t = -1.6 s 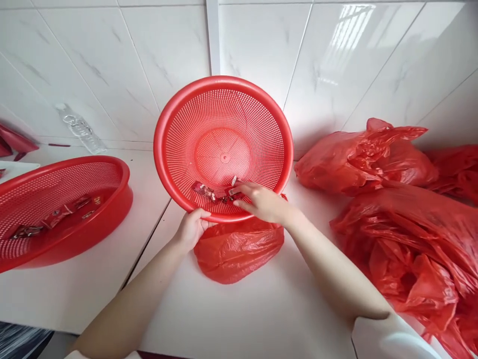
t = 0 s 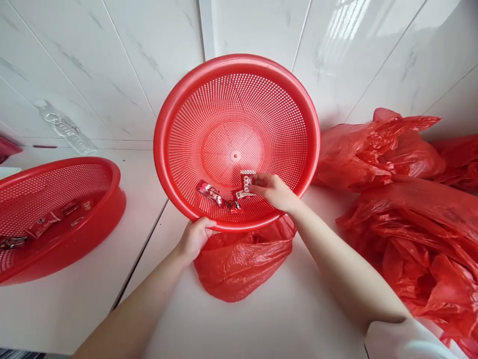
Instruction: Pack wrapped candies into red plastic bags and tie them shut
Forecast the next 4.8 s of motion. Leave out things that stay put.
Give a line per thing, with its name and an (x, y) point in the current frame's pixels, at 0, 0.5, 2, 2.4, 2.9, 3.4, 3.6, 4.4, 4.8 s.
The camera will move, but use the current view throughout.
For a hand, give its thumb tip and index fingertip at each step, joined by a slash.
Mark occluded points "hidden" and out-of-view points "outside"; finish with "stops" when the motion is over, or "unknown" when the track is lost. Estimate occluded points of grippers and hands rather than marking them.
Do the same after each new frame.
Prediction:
red plastic colander: (237, 143) (241, 139) (231, 138) (223, 137) (224, 135) (227, 139) (224, 142) (231, 134) (232, 136)
yellow and red wrapped candy: hidden hidden hidden (247, 201) (248, 218) (248, 246) stops
dark brown wrapped candy: (232, 205) (232, 205) (232, 205) (232, 205) (232, 205) (233, 212) (237, 202) (243, 196) (242, 194)
left hand: (216, 222)/(224, 214) (217, 222)/(224, 211) (212, 218)/(218, 208) stops
right hand: (249, 188)/(245, 184) (249, 196)/(242, 187) (243, 211)/(239, 196) (247, 198)/(238, 195) (247, 207)/(240, 208) (238, 225)/(223, 211) (239, 207)/(231, 198) (241, 204)/(233, 190) (245, 194)/(238, 184)

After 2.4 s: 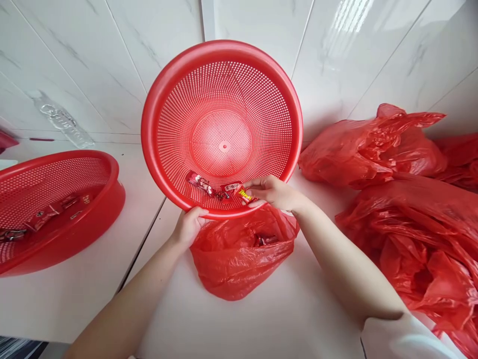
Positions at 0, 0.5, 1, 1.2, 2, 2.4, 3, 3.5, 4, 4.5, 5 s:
red plastic colander: (222, 131) (223, 129) (227, 133) (224, 136) (230, 128) (231, 130) (232, 130) (234, 130) (222, 130) (227, 128) (257, 143)
yellow and red wrapped candy: (246, 196) (246, 213) (247, 242) stops
dark brown wrapped candy: (223, 195) (223, 195) (232, 207) (235, 197) (242, 191) (241, 189) (237, 211) hidden hidden hidden hidden
red candy with white label: (232, 186) (232, 186) (232, 186) (232, 186) (232, 186) (232, 186) (232, 186) (237, 200) (242, 197) (249, 213) hidden
red and white wrapped candy: (206, 187) (206, 187) (206, 187) (206, 187) (206, 187) (206, 187) (206, 187) (206, 187) (206, 187) (206, 187) (224, 203)
left hand: (208, 210)/(214, 199) (209, 210)/(216, 200) (211, 212)/(219, 201) (209, 210)/(218, 200) (211, 212)/(217, 201) (211, 212)/(216, 202) (212, 212)/(218, 200) (213, 213)/(220, 200) (209, 210)/(219, 200) (211, 211)/(219, 200) (224, 221)/(231, 206)
right hand: (246, 194)/(237, 190) (245, 202)/(238, 204) (236, 220)/(222, 206) (238, 202)/(230, 193) (240, 199)/(232, 185) (243, 189)/(237, 179) (242, 214)/(236, 206) (236, 213)/(230, 200) (242, 192)/(235, 191) (241, 198)/(238, 209) (228, 211)/(218, 193)

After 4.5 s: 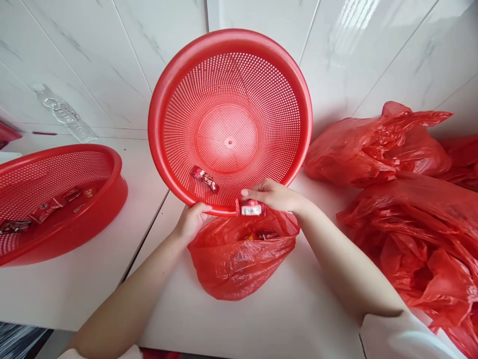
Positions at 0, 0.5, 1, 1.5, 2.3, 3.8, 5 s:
red plastic colander: (230, 124) (260, 139) (235, 124) (224, 118) (237, 125) (320, 51) hidden
red plastic colander: (55, 199) (55, 199) (55, 199) (55, 199) (55, 199) outside (220, 164)
red and white wrapped candy: (211, 182) (227, 197) (243, 181) (247, 192) hidden hidden hidden
red and pink wrapped candy: (197, 173) (197, 173) (197, 173) (197, 173) (244, 191) hidden hidden
left hand: (212, 206)/(221, 195) (225, 216)/(233, 201) (214, 208)/(221, 192) (210, 205)/(219, 189) (214, 209)/(222, 195) (126, 192)/(111, 194) (211, 203)/(213, 187)
right hand: (243, 193)/(239, 205) (229, 207)/(220, 189) (245, 183)/(238, 180) (243, 194)/(240, 200) (249, 186)/(241, 185) (327, 147)/(357, 122) (105, 284)/(117, 241)

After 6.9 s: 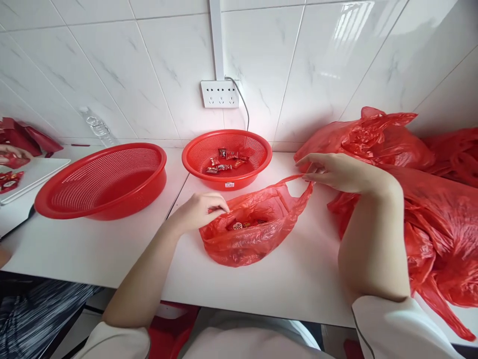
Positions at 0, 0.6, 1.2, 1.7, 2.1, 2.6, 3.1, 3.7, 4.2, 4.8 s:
red plastic bag for candies: (252, 226) (254, 225) (262, 158) (260, 171) (249, 174) (242, 191) (246, 181) (250, 190) (263, 198) (389, 226)
left hand: (220, 211)/(227, 216) (213, 213)/(213, 215) (205, 104)/(221, 94) (266, 169)/(258, 132) (256, 156)/(259, 154) (250, 148)/(258, 176) (246, 176)/(254, 177) (245, 161)/(251, 161) (229, 179)/(216, 194) unknown
right hand: (307, 175)/(300, 170) (307, 174)/(300, 170) (337, 105)/(341, 102) (274, 132)/(276, 130) (276, 135)/(276, 133) (266, 158)/(262, 153) (265, 143)/(253, 142) (272, 149)/(270, 152) (298, 174)/(299, 175) (384, 209)/(367, 198)

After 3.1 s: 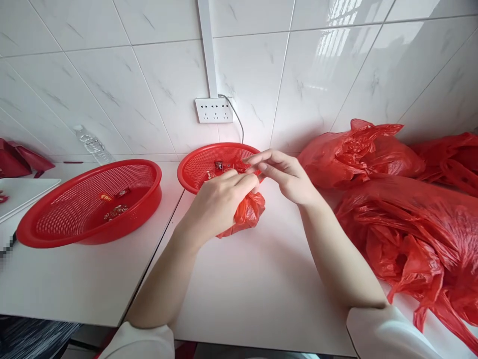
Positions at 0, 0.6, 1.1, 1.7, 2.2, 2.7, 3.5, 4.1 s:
red plastic bag for candies: (245, 209) (249, 216) (262, 219) (395, 247) (443, 239) outside stops
large red bag stuffed with bags: (411, 237) (411, 237) (411, 237) (411, 237) (411, 237) (372, 228) (330, 218) (330, 218)
small red bundle of plastic bags: (338, 156) (338, 156) (338, 156) (338, 156) (338, 156) (338, 156) (308, 153) (297, 154)
crumpled red plastic bag: hidden hidden hidden hidden hidden hidden (314, 144) (342, 98)
left hand: (245, 196)/(253, 198) (243, 181)/(249, 179) (227, 197)/(214, 214) unknown
right hand: (262, 164)/(250, 162) (270, 168)/(268, 170) (297, 189)/(298, 190) (389, 226)/(370, 215) unknown

